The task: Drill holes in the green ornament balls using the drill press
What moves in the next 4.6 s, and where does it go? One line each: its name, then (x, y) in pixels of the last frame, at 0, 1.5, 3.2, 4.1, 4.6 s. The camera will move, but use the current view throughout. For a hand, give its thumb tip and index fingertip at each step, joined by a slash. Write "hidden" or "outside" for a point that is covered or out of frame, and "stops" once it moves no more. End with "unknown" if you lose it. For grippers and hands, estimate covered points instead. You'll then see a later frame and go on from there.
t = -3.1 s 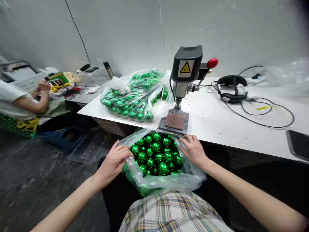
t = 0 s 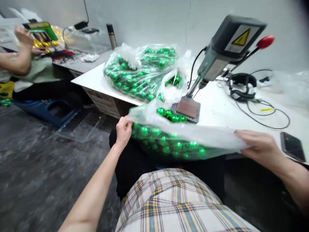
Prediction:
clear plastic bag of green balls: (171, 134) (184, 148) (182, 133) stops
shiny green ornament ball: hidden hidden (172, 77) (180, 95) (186, 96)

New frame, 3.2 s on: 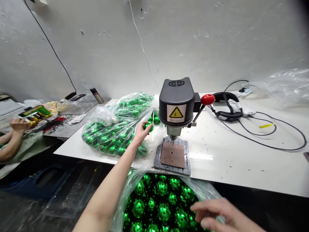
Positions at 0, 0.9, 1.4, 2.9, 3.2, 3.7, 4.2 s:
drill press lever with red knob: (203, 107) (204, 106) hidden (204, 106) (203, 107) (201, 124) (201, 129)
shiny green ornament ball: (149, 127) (160, 150) (167, 148) (175, 149) stops
left hand: (151, 126)/(149, 124) (158, 146)/(160, 147) (169, 152)/(165, 142) (178, 156)/(173, 144) stops
right hand: (205, 212)/(195, 203) (195, 87)/(198, 98) unknown

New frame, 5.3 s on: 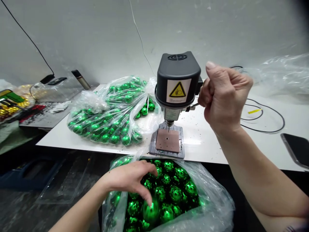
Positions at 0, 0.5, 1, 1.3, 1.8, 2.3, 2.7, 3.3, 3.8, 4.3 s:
drill press lever with red knob: (200, 102) (200, 98) (203, 101) (204, 102) (204, 102) (203, 103) (200, 110) (195, 118) (201, 100) (199, 99)
shiny green ornament ball: hidden (145, 106) (152, 128) (159, 133) (166, 134) (168, 135) (168, 135) (168, 135) (157, 194) (155, 215)
left hand: (157, 188)/(159, 169) (150, 112)/(153, 107) (153, 128)/(151, 125) (161, 134)/(157, 129) (169, 139)/(164, 130) (172, 140)/(166, 132) (172, 141)/(166, 131) (172, 141)/(166, 132) (162, 203)/(162, 183) (144, 119)/(147, 116)
right hand: (207, 61)/(212, 96) (206, 63)/(209, 97) (211, 61)/(213, 96) (213, 59)/(211, 94) (219, 55)/(211, 95) (210, 64)/(210, 97) (207, 90)/(205, 120) (192, 125)/(208, 142) (205, 57)/(214, 83) (203, 60)/(211, 88)

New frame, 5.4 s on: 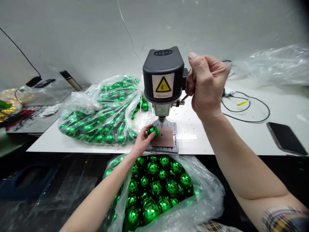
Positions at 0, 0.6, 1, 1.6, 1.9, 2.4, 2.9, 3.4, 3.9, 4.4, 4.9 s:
drill press lever with red knob: (190, 93) (190, 94) (188, 95) (187, 105) (186, 110) (189, 98) (185, 93) (186, 93) stops
shiny green ornament ball: (154, 131) (161, 130) (162, 131) (162, 132) (162, 132) (160, 132) hidden hidden hidden hidden hidden
shiny green ornament ball: hidden hidden hidden hidden hidden hidden hidden (136, 110) (136, 110) (152, 129) (158, 128)
left hand: (156, 132)/(153, 125) (164, 135)/(159, 125) (166, 137)/(161, 127) (166, 137)/(160, 128) (166, 138)/(160, 128) (165, 137)/(158, 129) (147, 131)/(149, 132) (135, 117)/(138, 116) (134, 108)/(135, 104) (155, 131)/(151, 127) (161, 133)/(156, 125)
right hand: (190, 50)/(197, 82) (193, 45)/(198, 82) (191, 48)/(199, 85) (190, 95)/(195, 120) (186, 111)/(199, 128) (191, 67)/(196, 96) (188, 49)/(196, 78) (186, 48)/(195, 79) (189, 46)/(197, 80) (189, 49)/(198, 78) (193, 41)/(197, 77)

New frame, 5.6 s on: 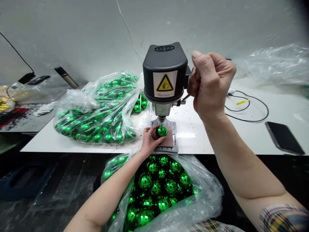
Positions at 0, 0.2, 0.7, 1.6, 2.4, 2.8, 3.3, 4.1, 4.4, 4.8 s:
drill press lever with red knob: (190, 94) (190, 96) (187, 106) (191, 90) (189, 87) (190, 86) (190, 89) (192, 87) stops
shiny green ornament ball: (162, 131) (162, 132) (162, 132) (158, 152) hidden hidden hidden hidden hidden hidden
shiny green ornament ball: hidden hidden hidden (136, 111) (138, 105) (136, 104) (141, 127) (158, 129) (160, 131) (163, 131)
left hand: (164, 137)/(159, 126) (164, 137)/(160, 126) (164, 137)/(160, 126) (164, 162)/(160, 147) (139, 111)/(142, 107) (141, 107)/(138, 101) (141, 123)/(143, 124) (161, 135)/(157, 125) (163, 137)/(159, 126) (167, 137)/(162, 127)
right hand: (195, 46)/(202, 81) (196, 51)/(203, 86) (190, 95)/(197, 120) (195, 39)/(199, 70) (191, 40)/(195, 71) (192, 39)/(195, 72) (196, 37)/(196, 71) (201, 32)/(196, 70) (201, 29)/(199, 70) (202, 27)/(198, 70)

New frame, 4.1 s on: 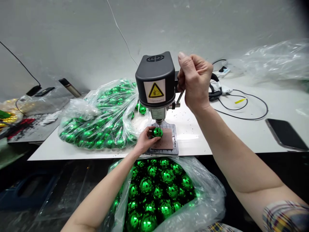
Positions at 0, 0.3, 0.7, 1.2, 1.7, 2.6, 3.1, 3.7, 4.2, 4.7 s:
drill press lever with red knob: (182, 92) (182, 92) (182, 93) (180, 100) (180, 111) (183, 96) (180, 98) (179, 96) (181, 98) (183, 97)
shiny green ornament ball: (157, 133) (159, 134) (162, 134) (162, 134) (162, 134) (157, 158) (153, 206) stops
shiny green ornament ball: hidden hidden hidden hidden hidden (141, 113) (141, 113) (138, 108) (145, 133) (156, 131)
left hand: (161, 138)/(156, 128) (162, 140)/(158, 129) (166, 140)/(161, 130) (166, 139)/(160, 130) (166, 139)/(159, 130) (163, 166)/(157, 153) (152, 143)/(154, 142) (145, 109)/(140, 104) (142, 129)/(142, 124) (158, 135)/(154, 125)
right hand: (182, 46)/(185, 76) (181, 44)/(187, 76) (183, 42)/(187, 76) (181, 65)/(189, 94) (180, 112)/(191, 131) (178, 49)/(187, 79) (177, 58)/(187, 85) (178, 63)/(187, 88) (181, 62)/(187, 86) (182, 62)/(187, 85)

